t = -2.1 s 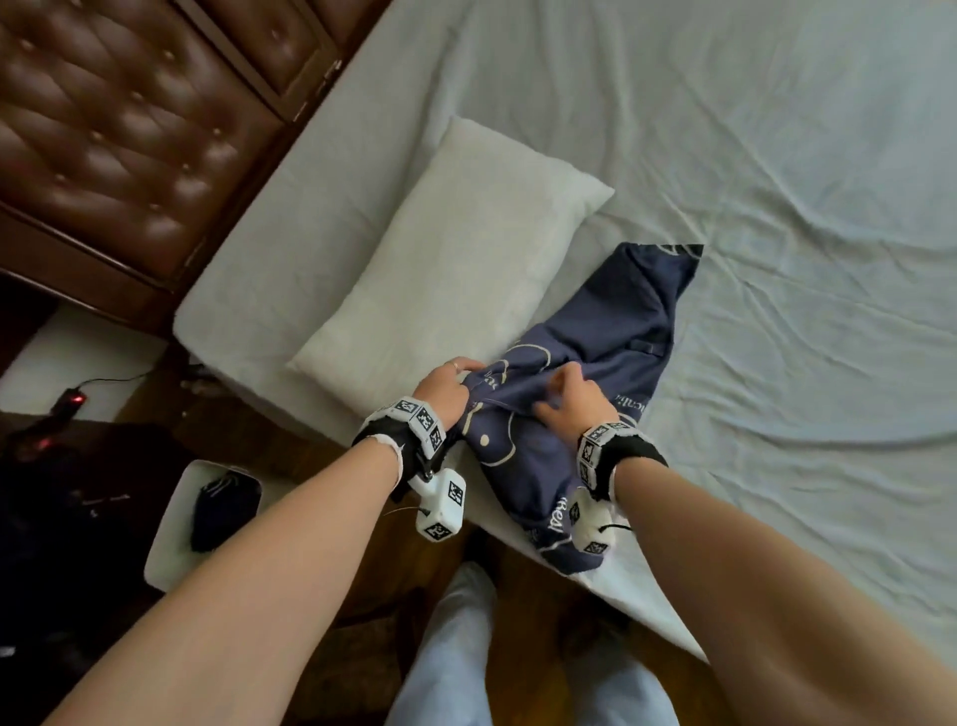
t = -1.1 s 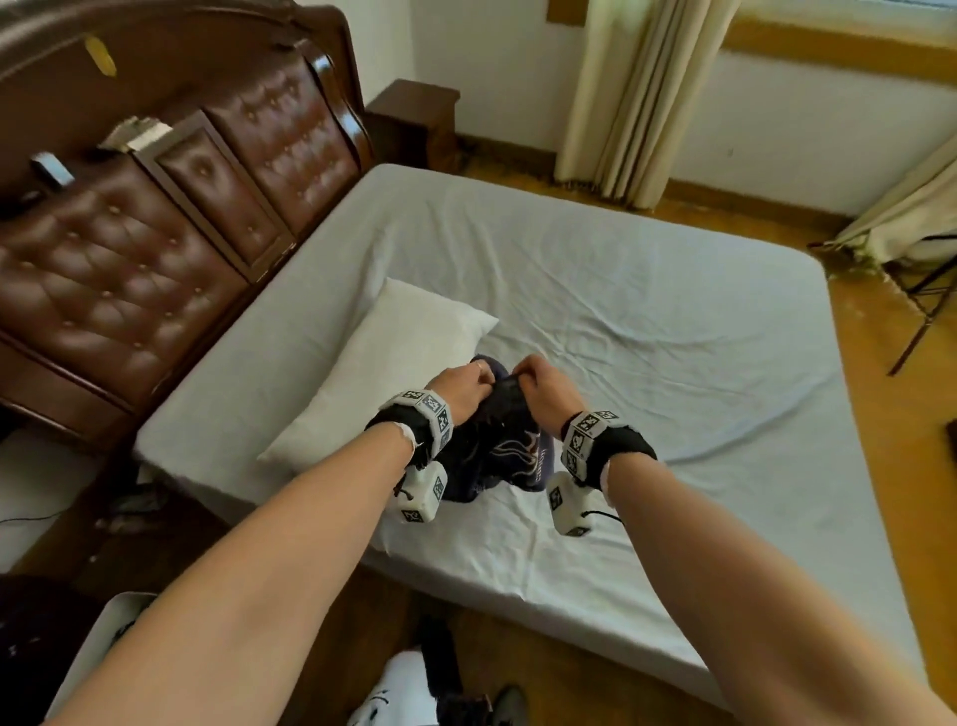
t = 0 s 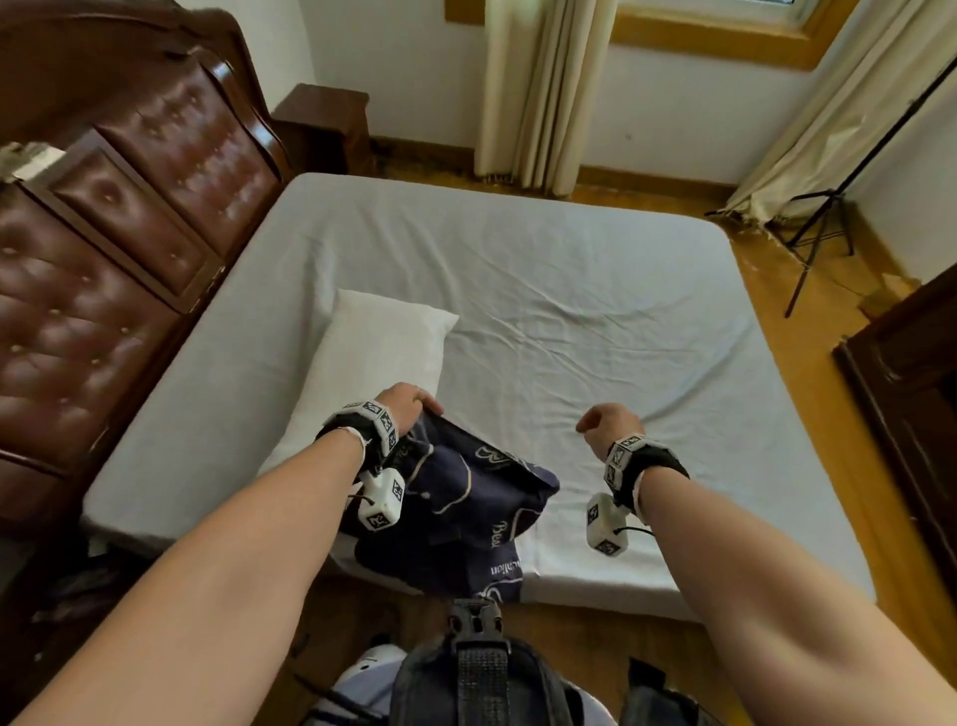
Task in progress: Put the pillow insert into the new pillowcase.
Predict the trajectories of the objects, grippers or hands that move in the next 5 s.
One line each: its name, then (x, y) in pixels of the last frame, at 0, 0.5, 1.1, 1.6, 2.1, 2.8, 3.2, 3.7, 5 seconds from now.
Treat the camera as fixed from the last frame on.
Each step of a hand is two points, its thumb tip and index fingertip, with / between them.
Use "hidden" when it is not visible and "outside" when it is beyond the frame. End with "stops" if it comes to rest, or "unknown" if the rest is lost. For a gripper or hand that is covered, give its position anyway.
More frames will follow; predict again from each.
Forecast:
navy whale-print pillowcase: (452, 506) (380, 487) (286, 525) (241, 493) (238, 531) (304, 675) (281, 605) (341, 554) (310, 533)
white pillow insert: (366, 374) (366, 374) (366, 374) (366, 374) (366, 374) (366, 374) (366, 374) (366, 374) (355, 397)
left hand: (409, 405)/(442, 417) (371, 409)/(391, 403) (151, 484)/(170, 457) (117, 443)/(106, 443) (129, 533)/(135, 461) (211, 654)/(203, 624) (188, 578)/(206, 568) (299, 498)/(290, 527) (249, 477)/(238, 491)
right hand: (598, 435)/(577, 433) (414, 431)/(427, 399) (370, 448)/(363, 439) (375, 453)/(360, 445) (351, 481)/(347, 475) (401, 639)/(416, 641) (377, 584)/(381, 568) (410, 546)/(404, 542) (395, 492)/(402, 483)

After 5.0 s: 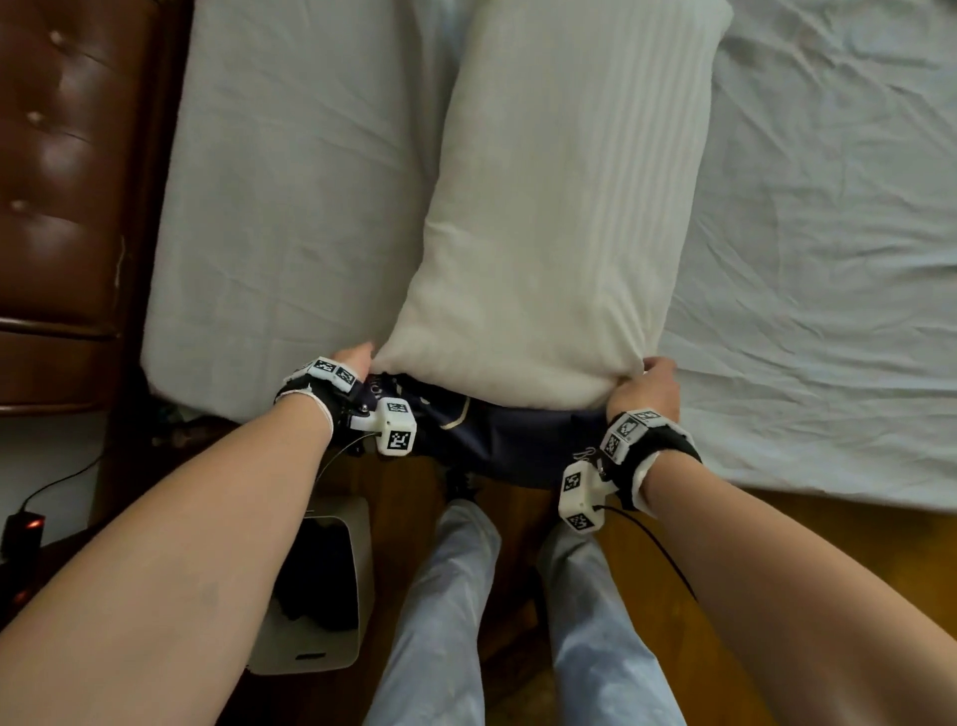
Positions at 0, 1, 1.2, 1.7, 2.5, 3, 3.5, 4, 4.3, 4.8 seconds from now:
navy whale-print pillowcase: (501, 440) (501, 426) (522, 406) (527, 391) (544, 311) (541, 291) (532, 317) (556, 289) (552, 289) (544, 282)
white pillow insert: (553, 202) (576, 177) (592, 157) (597, 130) (601, 78) (604, 78) (591, 62) (598, 36) (598, 48) (602, 34)
left hand: (381, 346)/(365, 361) (386, 299)/(398, 277) (387, 336)/(426, 297) (416, 302)/(427, 304) (480, 219)/(458, 164) (399, 137)/(417, 121) (553, 148)/(549, 117) (501, 134)/(506, 140) (486, 160)/(493, 156) (493, 80)/(469, 46)
right hand: (637, 385)/(644, 368) (630, 384)/(617, 402) (673, 342)/(655, 355) (658, 339)/(647, 274) (670, 251)/(708, 218) (642, 185)/(653, 132) (595, 139)/(603, 135) (642, 104)/(638, 75) (692, 144)/(691, 126) (711, 124)/(700, 130)

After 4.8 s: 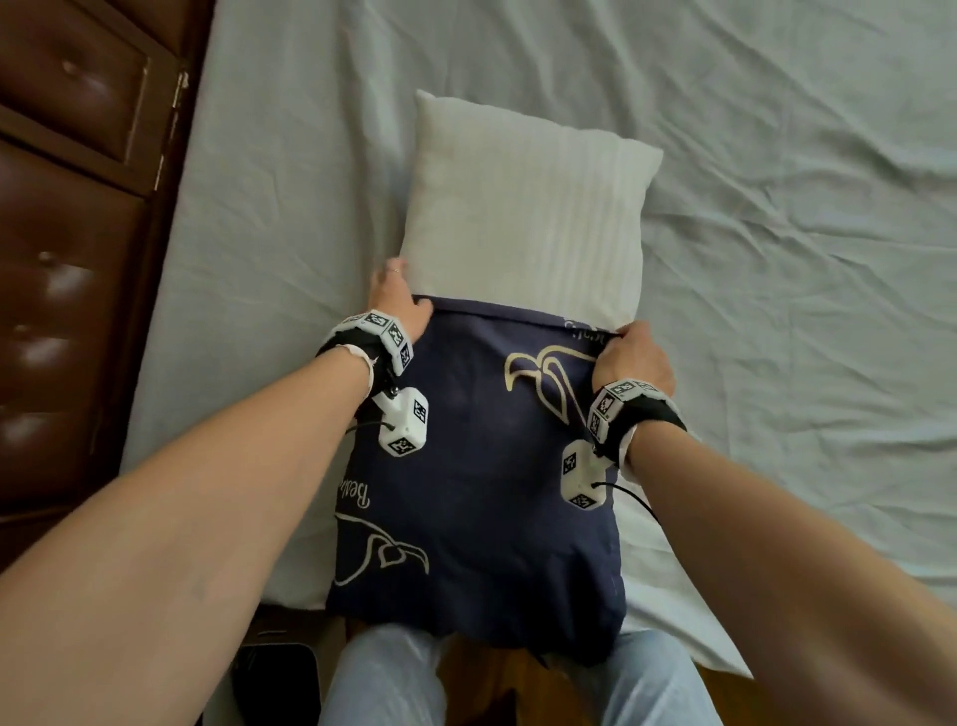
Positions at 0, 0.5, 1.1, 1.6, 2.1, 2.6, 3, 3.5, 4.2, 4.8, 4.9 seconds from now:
navy whale-print pillowcase: (481, 472) (497, 464) (487, 481) (761, 366) (771, 547) (809, 502) (802, 514) (799, 559) (783, 510) (740, 452) (750, 457)
white pillow insert: (520, 269) (524, 273) (516, 294) (589, 68) (502, 455) (517, 445) (592, 485) (626, 500) (502, 425) (458, 399) (461, 402)
left hand: (424, 301)/(404, 265) (402, 332)/(389, 324) (471, 380)/(417, 385) (673, 228)/(654, 285) (499, 537)/(493, 547) (654, 512)/(657, 506) (703, 554)/(720, 556) (729, 548)/(703, 537) (595, 436)/(592, 366) (591, 404)/(589, 401) (594, 412)/(595, 399)
right hand: (634, 342)/(627, 339) (608, 357)/(658, 349) (567, 418)/(577, 403) (872, 276)/(827, 238) (603, 606)/(612, 560) (723, 541)/(776, 526) (750, 560)/(764, 526) (849, 629)/(830, 625) (697, 433)/(723, 443) (617, 381)/(611, 377) (637, 390)/(634, 382)

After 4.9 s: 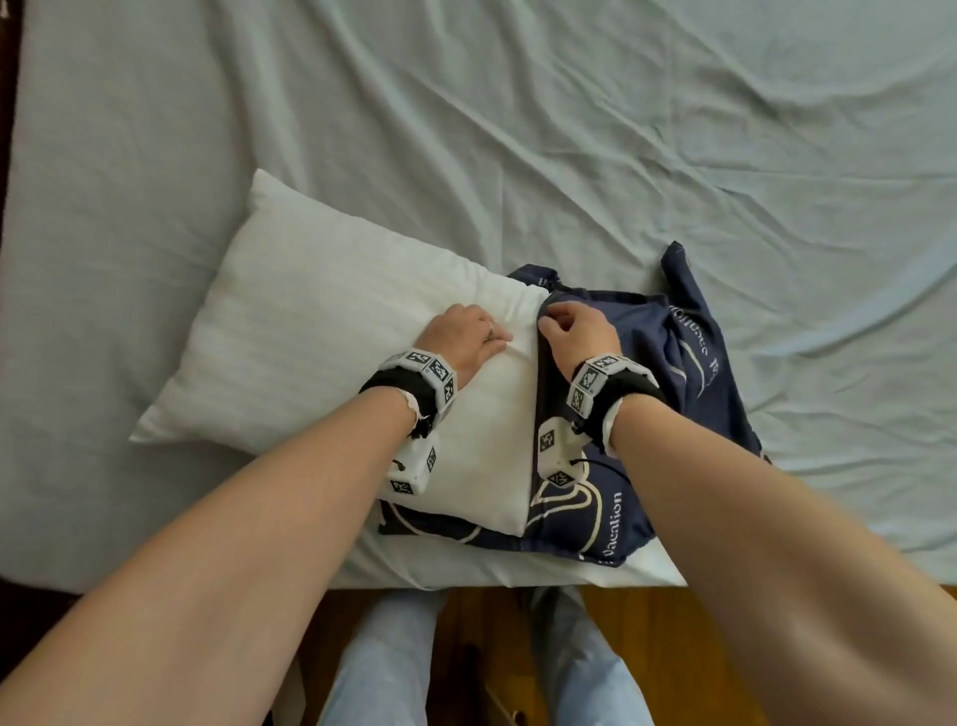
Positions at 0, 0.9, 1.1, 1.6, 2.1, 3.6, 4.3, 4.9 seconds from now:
navy whale-print pillowcase: (650, 367) (637, 437) (659, 454) (683, 500) (670, 469) (696, 400) (661, 452) (664, 492)
white pillow insert: (366, 344) (401, 380) (443, 398) (453, 450) (449, 437) (481, 421) (466, 426) (487, 439)
left hand: (505, 343)/(507, 333) (427, 446)/(428, 444) (468, 457)/(467, 453) (512, 491)/(507, 466) (461, 374)/(456, 324) (519, 421)/(474, 383) (490, 564)/(495, 476) (523, 494)/(512, 478)
right hand: (545, 317)/(543, 312) (530, 530)/(548, 541) (551, 533)/(556, 535) (564, 544)/(584, 542) (556, 424)/(595, 392) (565, 400)/(603, 394) (571, 558)/(608, 575) (514, 554)/(517, 550)

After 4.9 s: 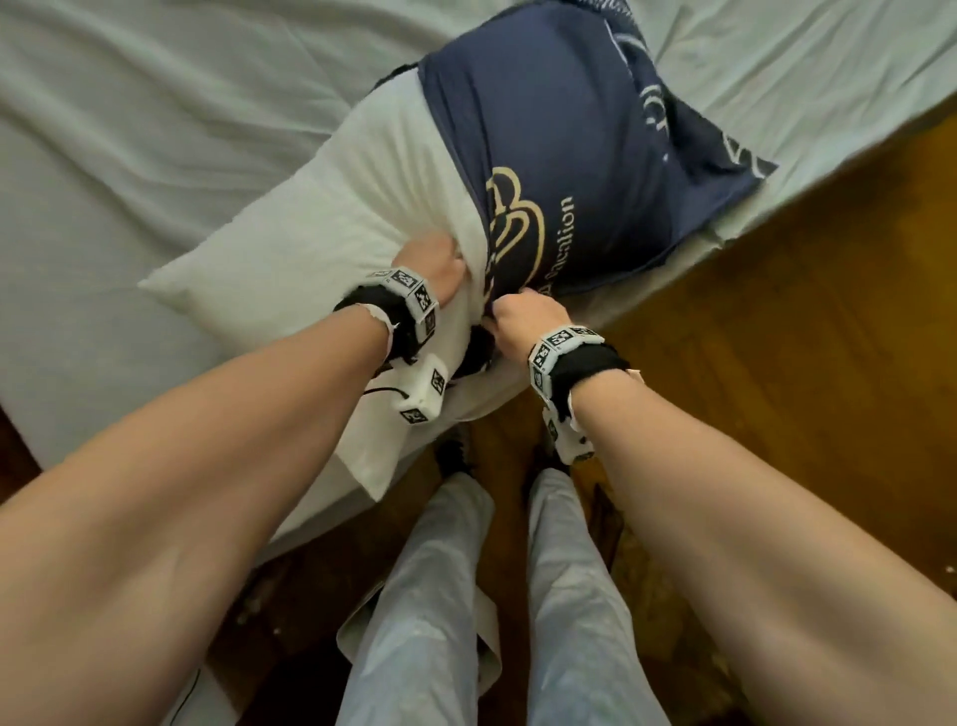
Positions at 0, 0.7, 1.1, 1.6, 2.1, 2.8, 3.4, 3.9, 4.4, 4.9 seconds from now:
navy whale-print pillowcase: (576, 157) (553, 108) (519, 97) (526, 80) (532, 172) outside outside outside outside (254, 13)
white pillow insert: (389, 232) (394, 260) (394, 280) (383, 264) (396, 275) outside (284, 99) (206, 167) (249, 229) (275, 262)
left hand: (454, 258)/(447, 260) (334, 170)/(318, 150) (336, 168)/(342, 191) (313, 161)/(334, 163) (335, 193)/(324, 208) outside/(260, 16) (248, 169)/(211, 212) (140, 160)/(231, 187) (152, 179)/(202, 233) (117, 228)/(203, 217)
right hand: (496, 323)/(503, 323) (418, 140)/(439, 103) (379, 125)/(377, 135) (401, 83)/(401, 87) (428, 133)/(432, 123) outside (337, 88)/(347, 37) (244, 162)/(251, 162) (201, 184)/(270, 177) (188, 205)/(185, 206)

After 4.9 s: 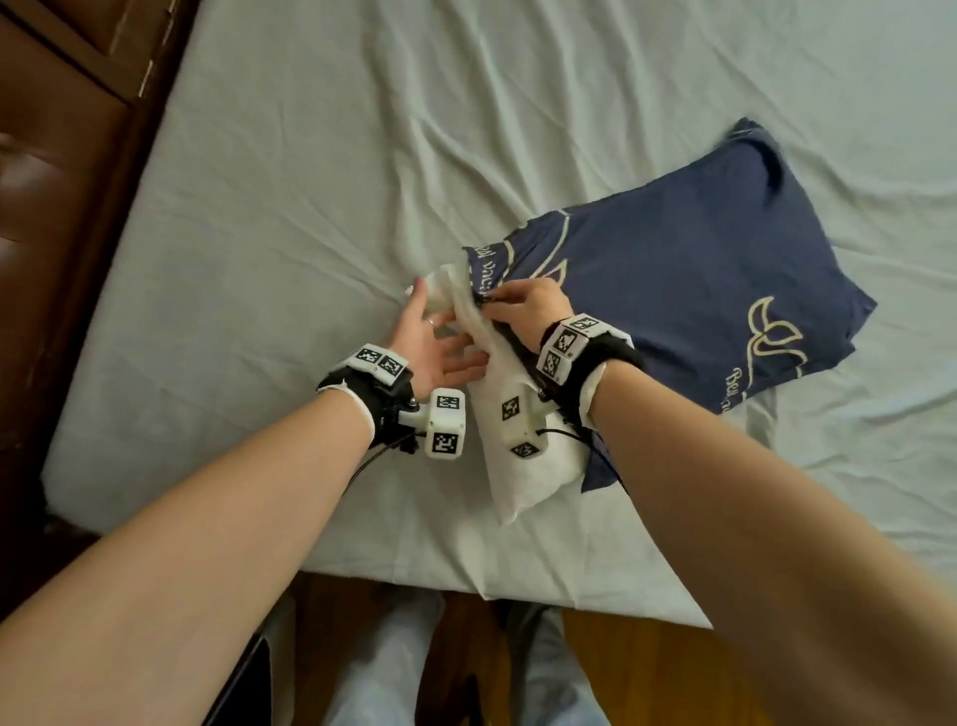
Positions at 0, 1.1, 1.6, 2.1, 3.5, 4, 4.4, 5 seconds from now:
navy whale-print pillowcase: (673, 284) (682, 346) (697, 375) (647, 319) (864, 201) (801, 329) (754, 317) (751, 333)
white pillow insert: (501, 397) (517, 440) (475, 416) (452, 416) (629, 222) (618, 399) (592, 376) (556, 375)
left hand: (427, 277)/(477, 312) (556, 482)/(548, 490) (513, 415)/(490, 441) (439, 360)/(417, 359) (448, 340)/(461, 316) (585, 420)/(586, 382) (578, 411)/(567, 342) (576, 403)/(524, 410)
right hand: (485, 306)/(480, 302) (646, 488)/(630, 485) (571, 502)/(579, 527) (583, 378)/(588, 321) (725, 320)/(721, 317) (710, 424)/(716, 417) (694, 381)/(700, 366) (609, 418)/(612, 423)

